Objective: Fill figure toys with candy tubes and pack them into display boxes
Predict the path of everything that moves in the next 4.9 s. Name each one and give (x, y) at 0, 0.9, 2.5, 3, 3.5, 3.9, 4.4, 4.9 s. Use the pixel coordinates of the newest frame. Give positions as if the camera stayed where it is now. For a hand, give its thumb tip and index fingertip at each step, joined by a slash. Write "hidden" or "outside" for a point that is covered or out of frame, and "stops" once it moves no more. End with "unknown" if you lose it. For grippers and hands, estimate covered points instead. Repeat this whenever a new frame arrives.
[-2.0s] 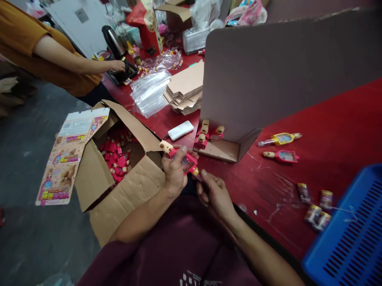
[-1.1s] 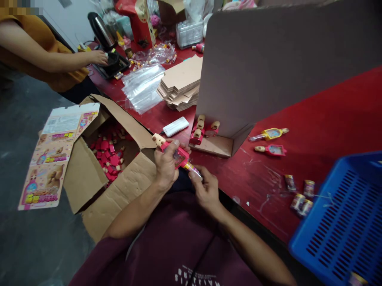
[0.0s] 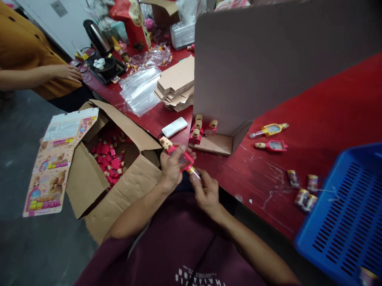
red bear figure toy: (178, 154) (222, 141) (213, 129) stops
candy tube with yellow cap: (194, 173) (208, 138) hidden hidden hidden hidden hidden hidden
red bear figure toy: hidden hidden hidden hidden (130, 136) (199, 171) (201, 185) (201, 184)
candy tube with yellow cap: hidden hidden hidden hidden (313, 171) (223, 170) (219, 186) (222, 188)
left hand: (186, 145)/(181, 148) (213, 167)/(211, 154) unknown
right hand: (191, 175)/(189, 173) (216, 145)/(221, 147) (281, 177)/(278, 175) outside (317, 167)/(304, 155) (222, 175)/(217, 166) (222, 190)/(215, 180) (223, 194)/(215, 183)

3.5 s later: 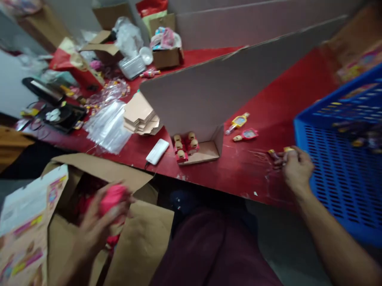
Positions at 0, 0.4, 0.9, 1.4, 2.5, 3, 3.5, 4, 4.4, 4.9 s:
red bear figure toy: (113, 199) (202, 200) (210, 214) (209, 213) (213, 212) (213, 219) (213, 215) (212, 212) (214, 183) (223, 140)
candy tube with yellow cap: (290, 151) (223, 192) (228, 210) (231, 211) (231, 205) (230, 214) (230, 210) (230, 207) hidden hidden
left hand: (125, 198)/(128, 179) (220, 215)/(210, 187) (223, 229)/(216, 217) (226, 231)/(219, 220) (220, 225)/(219, 203) (217, 231)/(217, 209) (215, 223)/(216, 194) (219, 220)/(215, 193) (224, 192)/(218, 185) (219, 177)/(213, 159)
right hand: (291, 147)/(276, 139) (225, 197)/(216, 191) (232, 214)/(221, 207) (235, 218)/(223, 209) (232, 209)/(224, 205) (232, 220)/(225, 213) (229, 213)/(223, 210) (227, 206)/(224, 207) (226, 195)/(220, 195) (218, 145)/(222, 146)

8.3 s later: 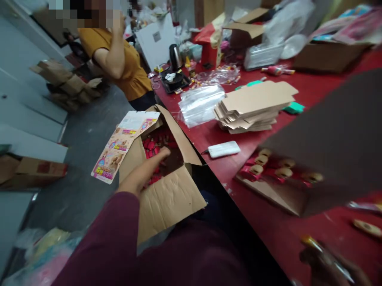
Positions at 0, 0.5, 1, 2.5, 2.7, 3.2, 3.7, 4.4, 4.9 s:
red bear figure toy: hidden hidden (166, 139) (232, 207) (232, 214) (233, 217) (246, 213) (312, 197) (298, 187)
candy tube with yellow cap: hidden hidden (258, 214) (252, 218) (256, 224) (252, 227) (267, 230) hidden hidden

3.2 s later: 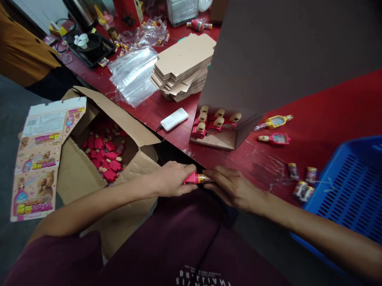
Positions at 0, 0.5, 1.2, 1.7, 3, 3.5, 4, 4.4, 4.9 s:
red bear figure toy: (191, 178) (199, 170) (236, 135) (228, 131) (219, 119) stops
candy tube with yellow cap: (205, 179) (215, 175) hidden hidden hidden hidden hidden hidden hidden
green bear figure toy: hidden hidden hidden hidden hidden hidden hidden (260, 137) (260, 154)
green bear figure toy: hidden hidden hidden hidden (232, 44) (226, 58) (257, 107) (258, 141) (258, 141)
cardboard display box: (247, 86) (247, 86) (247, 86) (247, 86) hidden hidden (221, 68) stops
left hand: (194, 186)/(190, 178) (198, 176)/(199, 164) (225, 128)/(239, 119) (225, 132)/(239, 117) unknown
right hand: (208, 185)/(201, 177) (208, 178)/(207, 160) (230, 137)/(235, 139) (227, 134)/(231, 129) (231, 47)/(234, 36) (223, 59)/(226, 54) (253, 102)/(260, 98) (350, 145)/(349, 141) outside

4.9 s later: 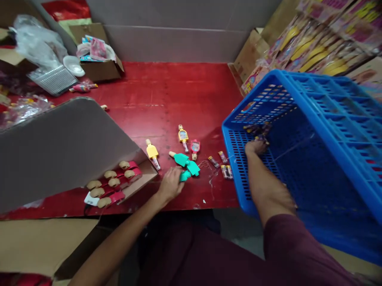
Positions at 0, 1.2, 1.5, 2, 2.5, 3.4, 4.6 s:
green bear figure toy: (184, 176) (162, 239) (160, 232) (161, 234) (158, 205) (141, 167) (143, 162)
candy tube with yellow cap: hidden (170, 239) (168, 234) (169, 238) (175, 224) hidden hidden
left hand: (182, 178)/(182, 172) (166, 254)/(164, 238) (165, 249)/(161, 234) (160, 240)/(159, 228) (157, 222)/(156, 208) (159, 197)/(153, 181) (159, 201)/(152, 182)
right hand: (257, 132)/(254, 132) (168, 248)/(171, 245) (167, 248)/(172, 237) (163, 245)/(167, 237) (173, 225)/(172, 219) (144, 170)/(143, 167) (144, 164)/(137, 155)

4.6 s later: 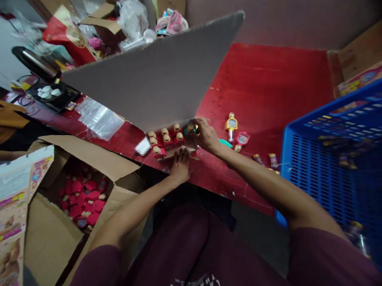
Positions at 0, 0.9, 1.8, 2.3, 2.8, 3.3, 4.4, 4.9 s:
green bear figure toy: hidden (211, 169) (211, 177) (203, 176) (172, 170) (160, 191) (163, 189) (171, 188)
candy tube with yellow cap: hidden hidden hidden hidden (214, 141) (185, 173) (185, 179) (188, 177)
left hand: (191, 170)/(190, 152) (202, 175)/(214, 157) (208, 184)/(203, 171) (212, 178)/(204, 168) (190, 171)/(186, 164) (182, 187)/(179, 179) (182, 189)/(173, 190) (182, 186)/(180, 178)
right hand: (192, 131)/(188, 121) (206, 172)/(204, 162) unknown

